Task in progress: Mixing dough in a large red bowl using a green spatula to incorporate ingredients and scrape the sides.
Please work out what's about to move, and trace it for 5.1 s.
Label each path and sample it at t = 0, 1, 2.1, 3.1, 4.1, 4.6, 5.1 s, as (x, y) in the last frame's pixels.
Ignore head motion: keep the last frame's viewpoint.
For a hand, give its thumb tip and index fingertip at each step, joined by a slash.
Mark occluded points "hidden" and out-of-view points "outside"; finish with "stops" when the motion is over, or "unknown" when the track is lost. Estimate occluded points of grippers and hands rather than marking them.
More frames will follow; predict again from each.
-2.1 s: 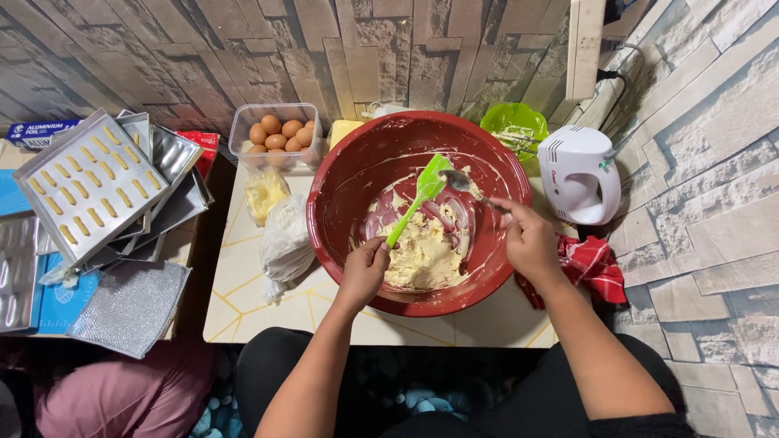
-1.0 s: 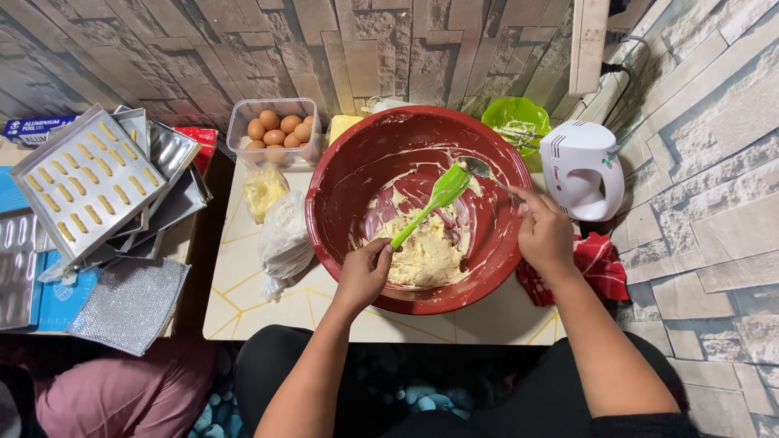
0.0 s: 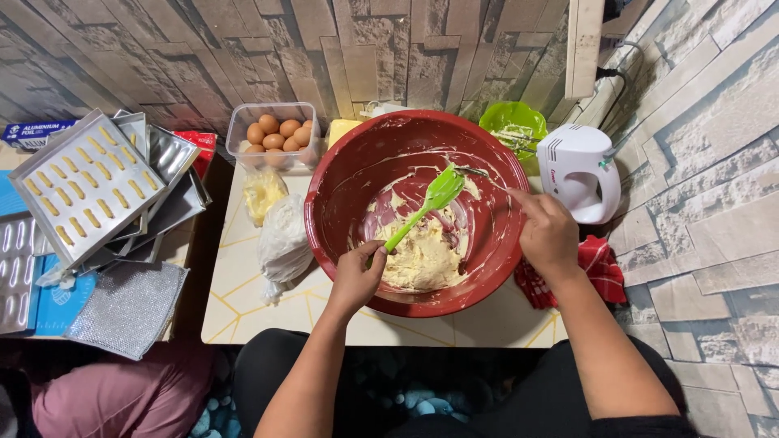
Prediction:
green spatula: (422, 211) (410, 202) (413, 199) (423, 214) (408, 202) (436, 217) (413, 211)
metal spoon: (491, 180) (471, 199) (458, 211) (472, 180) (469, 192) (478, 183) (469, 194)
left hand: (383, 250)/(392, 246) (374, 246)/(388, 245) (383, 247)/(396, 246) (394, 256)/(398, 244) (379, 247)/(383, 236) (400, 258)/(405, 245) (386, 252)/(391, 237)
right hand: (537, 215)/(508, 193) (516, 228)/(487, 208) (500, 239)/(476, 221) (503, 226)/(485, 198) (508, 230)/(486, 207) (505, 217)/(494, 198) (497, 226)/(487, 208)

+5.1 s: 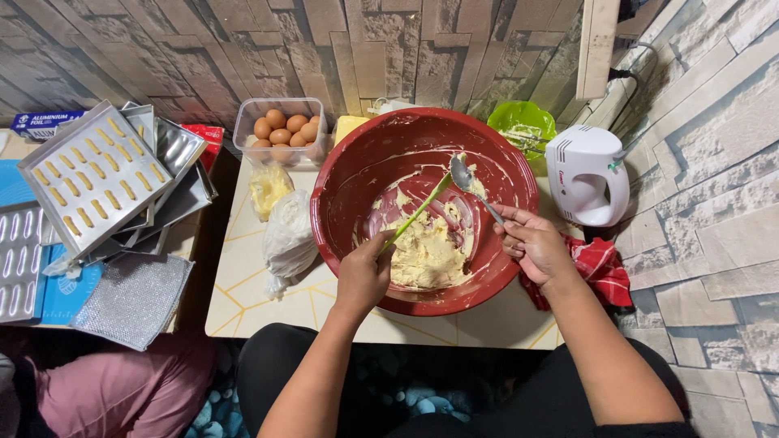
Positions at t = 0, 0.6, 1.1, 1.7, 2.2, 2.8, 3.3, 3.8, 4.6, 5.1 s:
large red mixing bowl: (425, 212) (425, 212) (425, 212) (425, 212) (425, 212) (425, 212) (425, 212) (425, 212) (427, 210) (447, 231)
green spatula: (420, 209) (419, 200) (436, 214) (401, 195) (386, 170) (390, 160) (423, 187) (471, 204) (461, 244) (477, 273)
metal spoon: (476, 193) (505, 177) (490, 177) (466, 198) (525, 143) (508, 132) stops
left hand: (391, 250)/(397, 234) (386, 247)/(390, 231) (401, 256)/(404, 243) (377, 240)/(379, 227) (365, 217)/(368, 204) (370, 212)/(374, 198) (401, 250)/(403, 241) (438, 274)/(437, 246) (296, 190)/(295, 184) (322, 211)/(335, 225)
right hand: (504, 226)/(494, 208) (532, 215)/(519, 190) (516, 216)/(503, 191) (505, 228)/(484, 209) (541, 161)/(531, 154) (530, 132)/(526, 129) (464, 251)/(450, 240) (480, 245)/(466, 247) (511, 263)/(498, 253) (522, 275)/(505, 271)

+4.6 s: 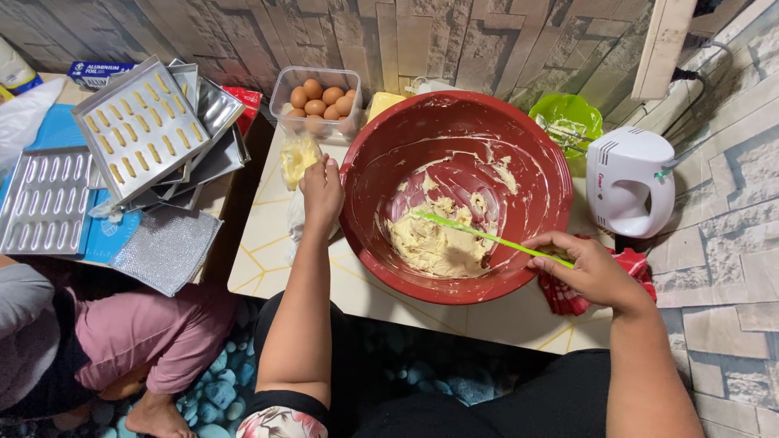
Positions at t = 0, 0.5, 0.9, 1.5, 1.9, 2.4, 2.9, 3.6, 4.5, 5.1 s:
large red mixing bowl: (455, 197) (474, 221) (490, 233) stops
green spatula: (487, 236) (499, 267) (491, 297) (441, 220) (445, 255) (448, 239) (456, 209) (465, 210) (432, 221) (458, 198)
left hand: (329, 162)/(328, 156) (352, 186)/(362, 201) (373, 177)/(386, 177) (366, 169)/(384, 172) stops
right hand: (536, 262)/(524, 250) (546, 275)/(529, 269) (544, 289)/(528, 284) (480, 241)/(468, 232) (494, 258)/(479, 254) (495, 252)/(481, 249) (485, 240)/(476, 228) (490, 241)/(477, 224) (464, 247)/(451, 232) (473, 230)/(468, 218)

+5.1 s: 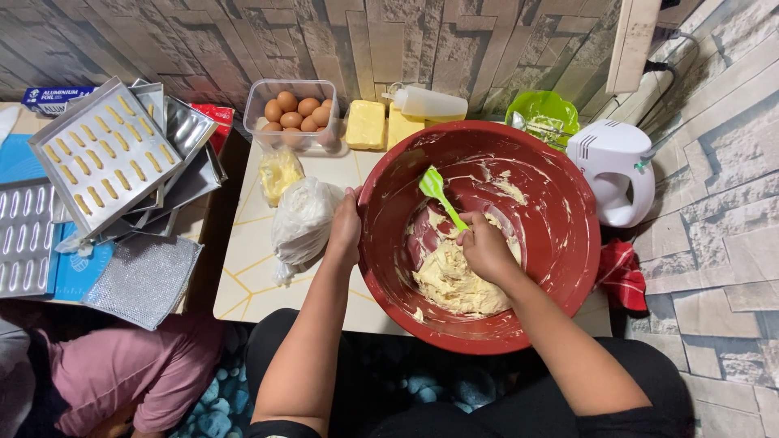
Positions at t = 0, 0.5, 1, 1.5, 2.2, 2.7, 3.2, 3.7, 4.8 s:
large red mixing bowl: (478, 237) (477, 237) (479, 236) (477, 235) (474, 235) (476, 221) stops
green spatula: (447, 204) (464, 198) (446, 261) (448, 216) (449, 215) (488, 273) (448, 255) (438, 245) (424, 229)
left hand: (350, 181)/(367, 180) (346, 184)/(365, 185) (345, 186)/(363, 187) (349, 178)/(367, 180) (362, 249)/(360, 222) (350, 208)/(343, 187) (355, 221)/(355, 204) stops
right hand: (465, 236)/(458, 223) (486, 227)/(480, 214) (485, 265)/(471, 256) (474, 245)/(463, 238) (477, 244)/(468, 238) (529, 272)/(511, 267) (496, 255)/(483, 250) (483, 250)/(468, 241) (472, 241)/(460, 228)

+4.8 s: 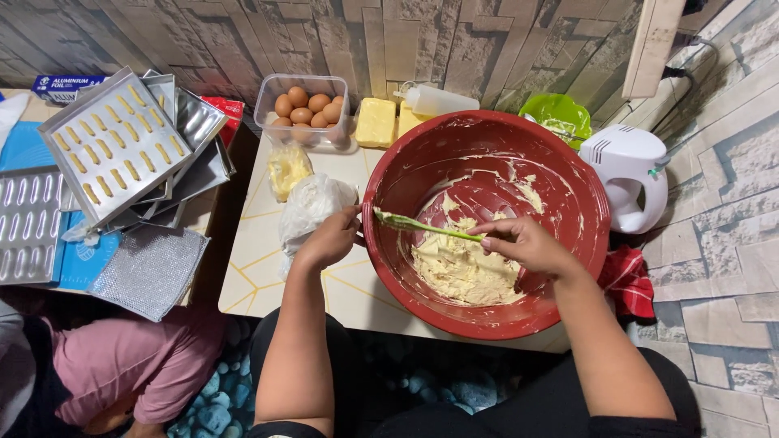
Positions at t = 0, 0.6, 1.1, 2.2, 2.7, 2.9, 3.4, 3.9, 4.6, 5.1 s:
large red mixing bowl: (486, 224) (486, 223) (485, 224) (479, 211) (477, 205) (476, 200) (476, 195) stops
green spatula: (432, 229) (434, 216) (447, 202) (534, 195) (517, 191) (501, 178) (455, 170) (464, 165) (426, 179) (446, 223)
left hand: (359, 220)/(366, 206) (366, 220)/(371, 209) (368, 221)/(373, 212) (358, 182)/(363, 178) (361, 208)/(363, 196) (361, 192)/(362, 179) (360, 178)/(361, 167) (357, 206)/(351, 184) (357, 183)/(355, 159) (352, 187)/(359, 182)
right hand: (480, 243)/(468, 229) (472, 239)/(460, 222) (468, 239)/(460, 217) (565, 236)/(555, 211) (534, 234)/(535, 213) (516, 218)/(516, 206) (486, 204)/(477, 188) (506, 194)/(497, 189) (488, 194)/(460, 186) (494, 254)/(472, 241)

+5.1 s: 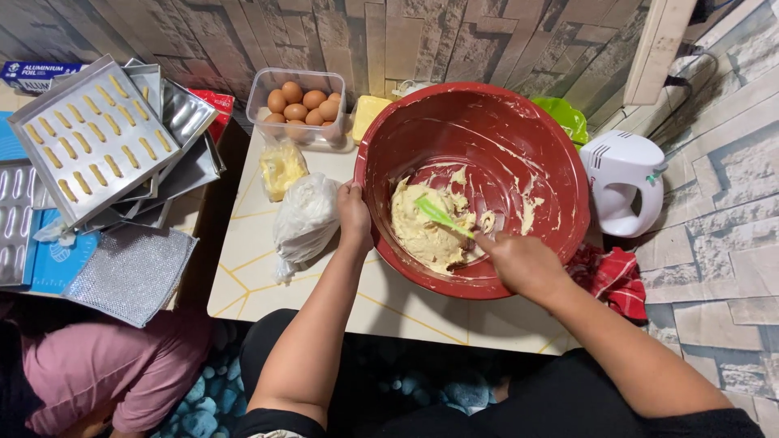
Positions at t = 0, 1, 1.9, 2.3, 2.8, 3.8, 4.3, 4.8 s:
large red mixing bowl: (472, 191) (471, 189) (476, 192) (482, 203) stops
green spatula: (450, 223) (460, 243) (523, 187) (519, 240) (454, 227) (493, 177) (476, 229) (509, 237)
left hand: (351, 184)/(358, 180) (354, 182)/(354, 164) (358, 189)/(362, 169) (360, 194)/(366, 190) (361, 189)/(364, 172) (362, 183)/(365, 171) (359, 188)/(362, 175) (360, 188)/(361, 165)
right hand: (499, 254)/(476, 241) (485, 250)/(479, 249) (569, 186)/(557, 190) (554, 246)/(552, 241) (479, 242)/(471, 240) (524, 211)/(510, 202) (504, 246)/(492, 246) (560, 256)/(538, 251)

